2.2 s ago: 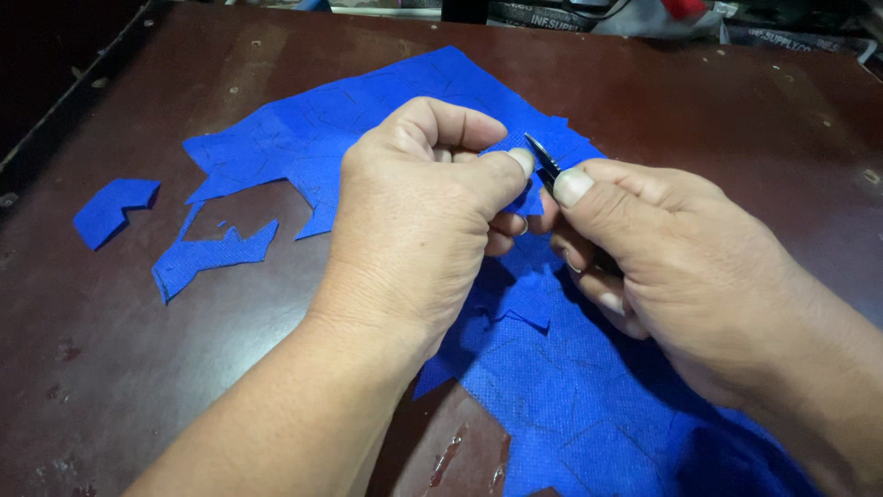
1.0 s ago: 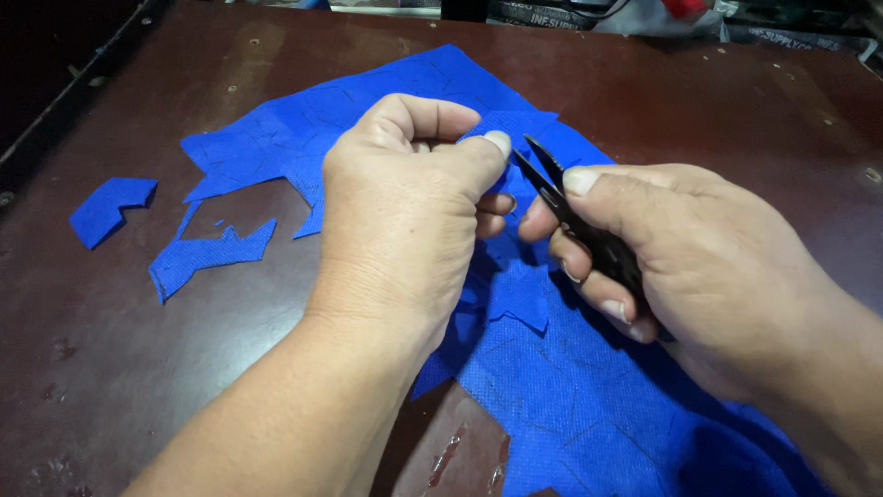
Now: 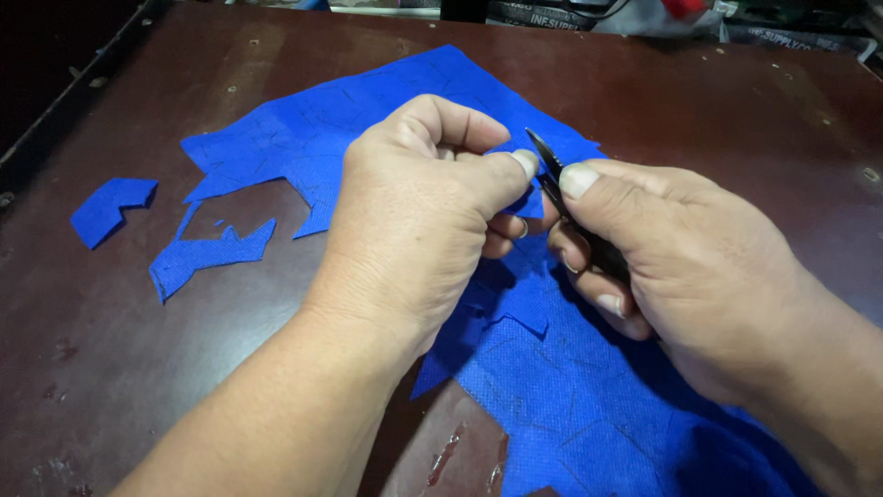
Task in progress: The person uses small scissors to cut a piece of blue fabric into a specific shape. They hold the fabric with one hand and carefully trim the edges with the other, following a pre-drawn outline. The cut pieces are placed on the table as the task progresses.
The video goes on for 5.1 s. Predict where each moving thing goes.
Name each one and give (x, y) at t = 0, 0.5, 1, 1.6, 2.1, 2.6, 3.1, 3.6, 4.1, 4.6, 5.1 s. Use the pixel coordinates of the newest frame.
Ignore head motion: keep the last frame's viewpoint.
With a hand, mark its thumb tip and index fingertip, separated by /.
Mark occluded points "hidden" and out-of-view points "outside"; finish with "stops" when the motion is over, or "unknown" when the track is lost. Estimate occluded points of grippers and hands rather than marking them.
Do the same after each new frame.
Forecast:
black thread snips: (579, 214) (576, 211) (569, 198) (567, 197) (566, 196) (567, 188) (617, 216) (629, 195) (615, 211) (606, 221) (600, 202)
notched blue fabric piece: (527, 179) (529, 179) (529, 178) (529, 181) (529, 181) (533, 188) (544, 181) (535, 157) (495, 126) (458, 127) (473, 98)
left hand: (525, 162)/(510, 148) (524, 159)/(511, 148) (525, 155)/(508, 145) (528, 153)/(507, 146) (530, 149)/(510, 144) (539, 158)/(517, 151) (561, 201)/(513, 83) (533, 128)/(507, 161) (485, 97)/(474, 128) (299, 35)/(462, 84) (466, 122)/(455, 82)
right hand: (566, 169)/(563, 253) (570, 167)/(559, 250) (563, 171)/(549, 237) (561, 172)/(561, 248) (558, 167)/(567, 256) (557, 169)/(568, 242) (560, 165)/(571, 185) (559, 156)/(575, 140) (630, 132)/(549, 165) (611, 151)/(547, 163) (594, 128)/(527, 166)

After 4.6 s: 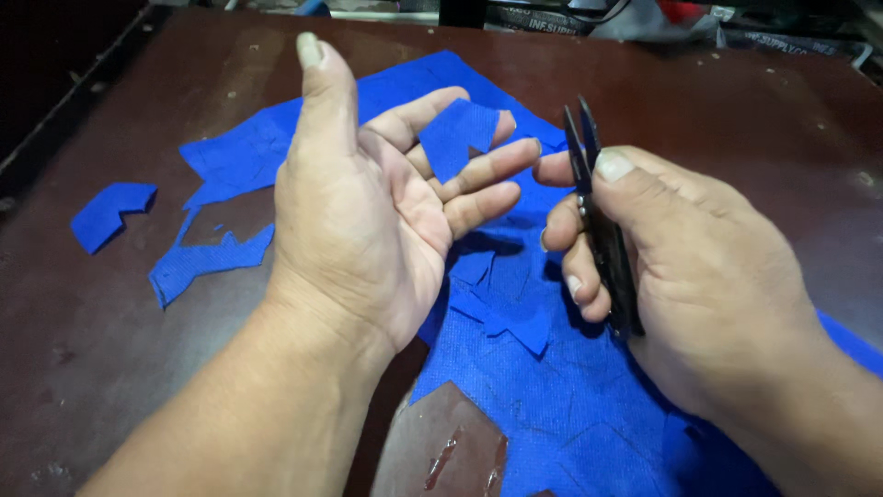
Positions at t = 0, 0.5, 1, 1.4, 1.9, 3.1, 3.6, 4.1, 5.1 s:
black thread snips: (602, 225) (596, 206) (585, 209) (582, 207) (571, 212) (580, 173) (543, 162) (539, 134) (344, 349)
large blue fabric sheet: (555, 318) (555, 318) (555, 318) (555, 318) (555, 318) (539, 216) (515, 203) (495, 191) (350, 239)
notched blue fabric piece: (455, 134) (470, 106) (99, 203) outside outside stops
jagged blue fabric scrap: (201, 260) (201, 260) (201, 260) (201, 260) (199, 290) (256, 279) (227, 306) hidden hidden
left hand: (299, 45)/(459, 90) (463, 129)/(452, 90) (122, 214)/(115, 186) (7, 253)/(29, 237) (239, 273)/(203, 252) (285, 133)/(272, 140) (244, 170)/(292, 151) (279, 234)/(295, 218) (218, 212)/(202, 201)
right hand: (606, 156)/(543, 168) (589, 133)/(524, 171) (573, 149)/(515, 186) (572, 150)/(514, 185) (556, 161)/(507, 198) (576, 197)/(612, 193) (560, 170)/(543, 158) (554, 152)/(526, 131) (293, 259)/(254, 318)

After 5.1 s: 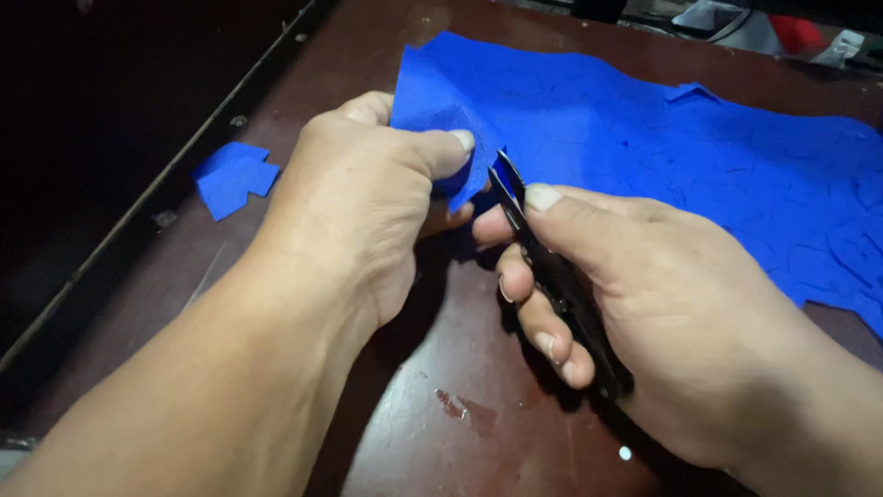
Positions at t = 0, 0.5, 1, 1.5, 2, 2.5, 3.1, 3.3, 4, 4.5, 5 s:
black thread snips: (555, 273) (557, 277) (549, 270) (538, 248) (538, 249) (533, 237) (507, 163) (505, 162) (500, 152) (625, 227) (614, 192)
large blue fabric sheet: (662, 159) (658, 161) (654, 158) (658, 163) (659, 163) (660, 161) (655, 159) (653, 159) (653, 155) (618, 108) (606, 192)
left hand: (469, 139)/(460, 127) (465, 143)/(446, 135) (470, 142)/(453, 130) (474, 146)/(457, 130) (470, 155)/(457, 133) (474, 148)/(457, 124) (479, 149)/(457, 125) (475, 151)/(456, 133) (482, 145)/(462, 137) (452, 140)/(443, 116) (438, 109)/(405, 93)
right hand: (531, 187)/(472, 236) (533, 194)/(485, 239) (524, 179)/(485, 228) (521, 180)/(491, 229) (519, 182)/(497, 228) (513, 182)/(496, 228) (501, 170)/(512, 244) (502, 166)/(503, 248) (498, 158)/(505, 244) (597, 134)/(533, 200) (617, 149)/(597, 190)

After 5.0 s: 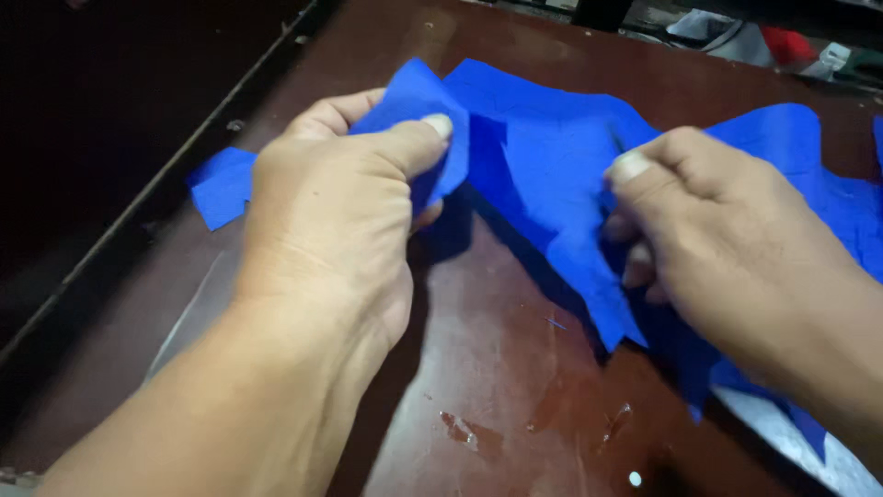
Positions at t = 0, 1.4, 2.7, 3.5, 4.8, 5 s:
black thread snips: (621, 207) (593, 182) (498, 198) (480, 172) (460, 104) (461, 105)
large blue fabric sheet: (614, 207) (592, 257) (640, 140) (638, 143) (646, 137) (647, 140)
left hand: (445, 121)/(410, 103) (405, 100)/(408, 96) (399, 72)/(416, 113) (405, 71)/(412, 123) (420, 80)/(434, 121) (422, 79)/(431, 125)
right hand: (625, 164)/(604, 204) (570, 99)/(513, 140) (473, 140)/(451, 196) (467, 136)/(456, 187) (463, 113)/(481, 181) (462, 113)/(479, 183)

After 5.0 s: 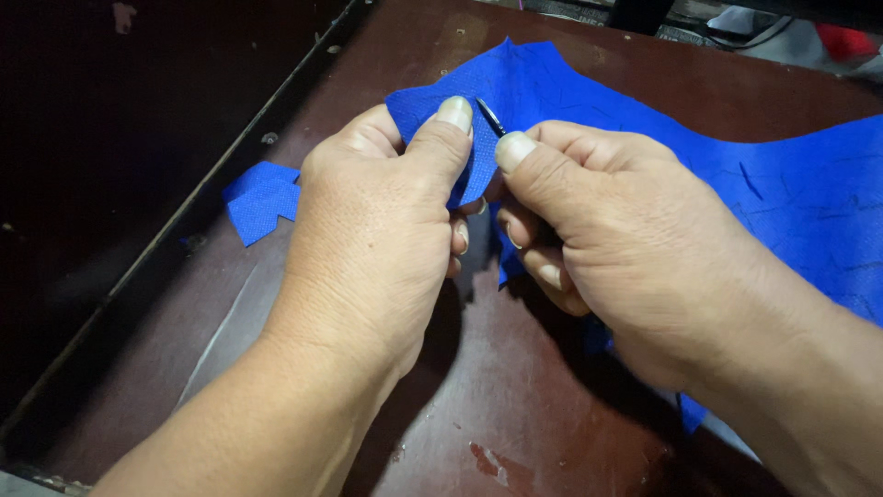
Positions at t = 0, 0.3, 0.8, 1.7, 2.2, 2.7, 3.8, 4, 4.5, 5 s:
black thread snips: (499, 130) (496, 128) (496, 127) (612, 128) (617, 177) (582, 132) (537, 171) (731, 159) (754, 230) (779, 204)
large blue fabric sheet: (704, 173) (705, 173) (706, 172) (659, 264) (652, 260) (663, 251) (712, 157) (679, 249) (745, 290) (752, 288)
angular blue fabric piece: hidden hidden hidden hidden hidden hidden hidden (483, 112) (667, 153) (658, 178)
left hand: (459, 103)/(468, 151) (464, 110)/(473, 155) (471, 105)/(475, 159) (469, 139)/(462, 163) (483, 150)/(485, 140) (467, 106)/(474, 127) (480, 102)/(492, 125) (493, 111)/(491, 99) (660, 139)/(673, 135) (642, 216)/(654, 190)
right hand: (500, 138)/(516, 211) (495, 137)/(516, 207) (496, 135)/(516, 208) (626, 147)/(614, 134) (599, 206)/(666, 210) (540, 99)/(539, 168) (507, 96)/(506, 152) (708, 52)/(639, 127) (777, 246)/(730, 203) (789, 217)/(746, 191)

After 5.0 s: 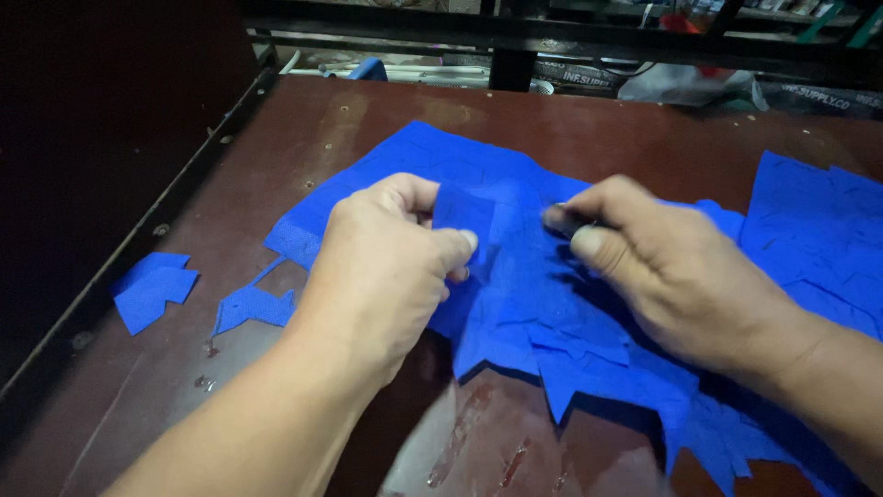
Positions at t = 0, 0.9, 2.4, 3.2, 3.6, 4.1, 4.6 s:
black thread snips: (575, 226) (605, 272) (581, 283) (566, 264) (563, 261) (560, 249) (561, 242)
large blue fabric sheet: (573, 297) (549, 310) stops
angular blue fabric piece: (464, 224) (507, 188) (502, 198) (509, 210) (511, 210) (513, 211) (522, 216)
left hand: (459, 255)/(463, 234) (500, 182)/(481, 202) (491, 190)/(477, 205) (502, 191)/(473, 224) (503, 191)/(477, 222) (505, 193)/(479, 224) (516, 201)/(482, 233)
right hand: (579, 237)/(556, 218) (596, 209)/(552, 233) (574, 231)/(530, 260) (562, 235)/(528, 268) (560, 233)/(529, 269) stops

